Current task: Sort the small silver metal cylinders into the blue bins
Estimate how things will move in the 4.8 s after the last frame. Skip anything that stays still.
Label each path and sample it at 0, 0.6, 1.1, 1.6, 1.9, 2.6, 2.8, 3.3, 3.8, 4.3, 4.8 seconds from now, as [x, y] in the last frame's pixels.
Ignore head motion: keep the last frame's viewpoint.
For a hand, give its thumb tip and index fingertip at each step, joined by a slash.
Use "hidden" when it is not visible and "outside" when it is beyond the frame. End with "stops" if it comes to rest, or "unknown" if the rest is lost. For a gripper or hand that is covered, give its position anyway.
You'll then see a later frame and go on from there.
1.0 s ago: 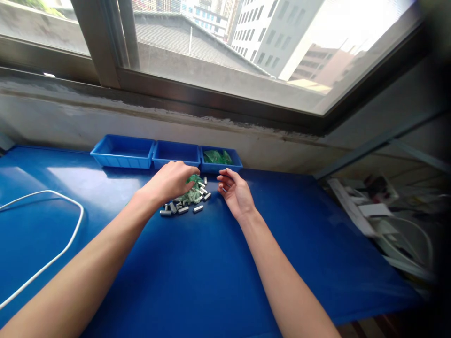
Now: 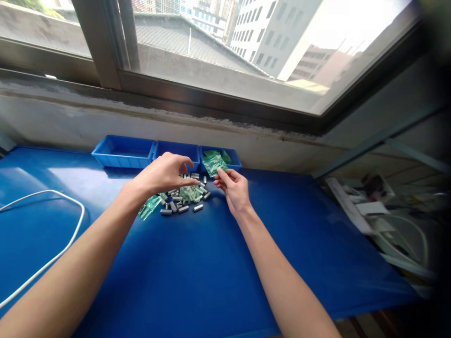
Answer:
green plastic bag: [190, 193] [192, 182] [204, 171] [212, 156] [212, 156] [212, 156] [212, 156] [212, 156] hidden hidden hidden
green plastic bag: [149, 207] [149, 207] [149, 207] [149, 207] [140, 197] [177, 186] [184, 182] [198, 179] [216, 155] stops
green plastic bag: hidden hidden [163, 184] [163, 184] [163, 184] hidden hidden hidden [192, 184] [193, 182] [203, 178]
left hand: [200, 183]/[193, 171] [194, 190]/[194, 181] [207, 174]/[196, 180] [156, 204]/[170, 169] [155, 200]/[171, 166] [191, 179]/[186, 175] [197, 177]/[191, 175] [206, 167]/[198, 170] [193, 191]/[196, 177] [193, 189]/[201, 177] [210, 171]/[198, 168]
right hand: [218, 168]/[219, 172] [219, 170]/[214, 172] [210, 175]/[206, 177] [221, 168]/[221, 163] [226, 168]/[221, 160] [223, 169]/[212, 167] [220, 170]/[209, 170] [207, 177]/[207, 182] [227, 165]/[230, 163] [232, 166]/[232, 159] [211, 173]/[210, 172]

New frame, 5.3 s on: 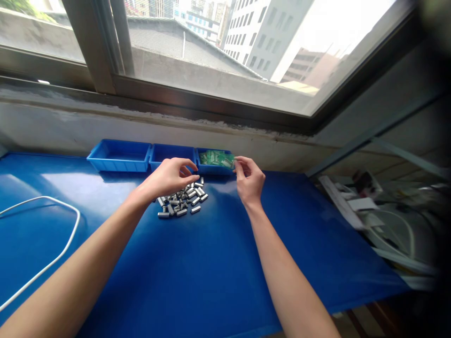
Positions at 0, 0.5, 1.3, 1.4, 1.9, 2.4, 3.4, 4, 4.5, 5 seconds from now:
green plastic bag: [225, 161] [211, 156] stops
small dark metal piece: hidden hidden hidden hidden hidden hidden hidden [171, 183] [148, 163] [129, 154]
left hand: [201, 177]/[197, 173] [198, 177]/[194, 174] [162, 178]/[167, 178] [159, 180]/[164, 181] [167, 191]/[168, 193] [166, 186]/[165, 189] [171, 196]/[174, 188] [168, 188]/[169, 185] [150, 165]/[146, 163] [157, 173]/[158, 172]
right hand: [236, 161]/[234, 159] [217, 157]/[210, 156] [207, 169]/[201, 161] [198, 175]/[193, 170] [181, 193]/[177, 190] [180, 192]/[177, 193] [178, 187]/[179, 182] [173, 186]/[176, 180] [183, 180]/[182, 178] [188, 180]/[187, 179]

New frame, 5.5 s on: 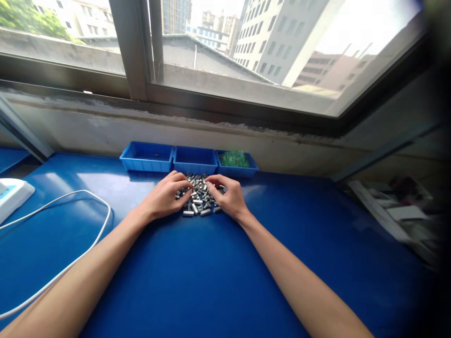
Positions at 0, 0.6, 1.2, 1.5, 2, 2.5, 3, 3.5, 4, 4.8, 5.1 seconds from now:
silver metal cylinder: hidden [177, 187] [178, 187] [181, 181] [189, 178] [202, 157] hidden hidden hidden hidden hidden
silver metal cylinder: hidden hidden hidden hidden hidden hidden [169, 192] [175, 186] [181, 180] [201, 165] hidden
left hand: [191, 191]/[194, 190] [178, 190]/[185, 186] [180, 190]/[189, 184] [182, 182]/[184, 179] [190, 182]/[185, 168] [190, 176]/[194, 170] [176, 190]/[180, 183] [171, 186]/[178, 180] [185, 183]/[184, 171] [190, 195]/[190, 186] [190, 199]/[193, 196]
right hand: [208, 183]/[205, 183] [209, 182]/[207, 182] [209, 182]/[207, 181] [210, 182]/[207, 181] [194, 186]/[190, 175] [202, 168]/[202, 154] [209, 178]/[205, 174] [207, 181]/[203, 177] [199, 186]/[194, 176] [203, 169]/[202, 163] [204, 173]/[204, 159]

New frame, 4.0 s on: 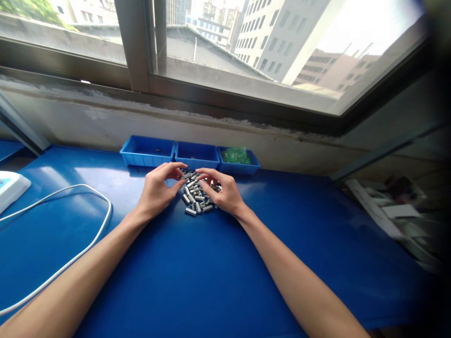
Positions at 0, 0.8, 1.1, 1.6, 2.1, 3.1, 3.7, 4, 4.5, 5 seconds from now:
silver metal cylinder: [184, 177] [204, 161] hidden hidden hidden hidden hidden hidden hidden hidden
silver metal cylinder: hidden hidden [185, 193] [188, 196] [188, 182] [205, 160] hidden hidden hidden hidden
silver metal cylinder: hidden hidden hidden hidden hidden hidden hidden [184, 196] [187, 195] [185, 186]
left hand: [188, 180]/[187, 167] [192, 191]/[193, 183] [192, 195]/[195, 192] [188, 197]/[192, 196] [193, 185]/[190, 175] [192, 192]/[193, 185] [187, 192]/[189, 190] [187, 188]/[189, 186] [189, 198]/[190, 197] [189, 189]/[189, 186]
right hand: [202, 182]/[197, 172] [206, 165]/[205, 159] [207, 170]/[206, 155] [210, 175]/[207, 170] [210, 177]/[206, 174] [204, 161]/[204, 159] [208, 175]/[203, 172] [207, 177]/[203, 175] stops

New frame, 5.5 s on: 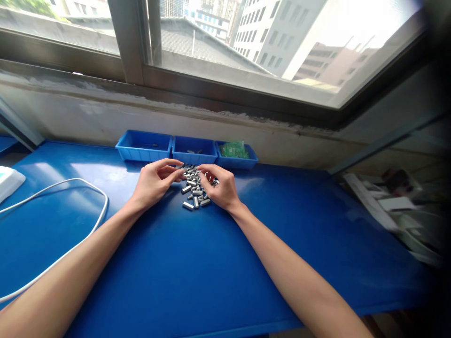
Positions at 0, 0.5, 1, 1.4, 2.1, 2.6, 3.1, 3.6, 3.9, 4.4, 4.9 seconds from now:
silver metal cylinder: [185, 170] [189, 172] [198, 152] [199, 151] [199, 151] [199, 151] hidden hidden hidden hidden hidden
silver metal cylinder: [187, 206] [187, 206] [188, 197] [188, 191] [184, 177] [190, 173] [200, 150] hidden hidden hidden hidden
silver metal cylinder: hidden hidden hidden hidden hidden hidden hidden [185, 187] [184, 186] [183, 183] [183, 169]
left hand: [188, 172]/[184, 166] [192, 182]/[189, 167] [191, 194]/[189, 182] [190, 195]/[189, 192] [191, 179]/[186, 175] [192, 175]/[188, 178] [193, 192]/[194, 183] [190, 190]/[193, 188] [187, 188]/[193, 186] [188, 187]/[186, 183] [187, 172]/[181, 168]
right hand: [202, 175]/[196, 171] [192, 173]/[190, 170] [200, 153]/[197, 150] [203, 164]/[199, 162] [201, 173]/[197, 169] [191, 180]/[189, 172] [201, 150]/[199, 148] [204, 166]/[199, 162] [205, 169]/[201, 167] [203, 171]/[199, 170] [197, 179]/[192, 172]

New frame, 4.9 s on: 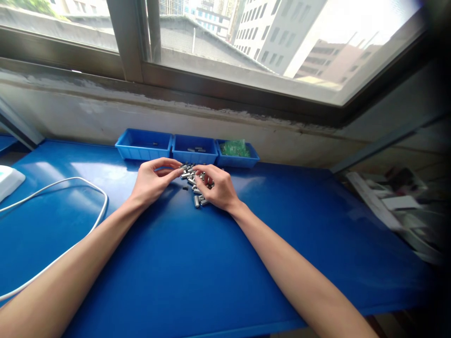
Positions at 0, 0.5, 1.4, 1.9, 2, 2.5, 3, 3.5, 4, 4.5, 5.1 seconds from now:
small dark metal piece: [185, 188] [186, 188] [187, 187] [181, 170] [180, 167] hidden hidden hidden hidden hidden hidden
left hand: [187, 170]/[181, 166] [191, 174]/[187, 165] [188, 188]/[186, 188] [185, 171]/[183, 169] [185, 169]/[181, 166] [155, 134]/[156, 139] [171, 168]/[183, 165] [169, 166]/[177, 166] [174, 167]/[178, 166] [174, 169]/[177, 171] [169, 166]/[170, 158]
right hand: [198, 178]/[192, 171] [194, 176]/[190, 171] [209, 164]/[204, 160] [205, 167]/[200, 165] stops

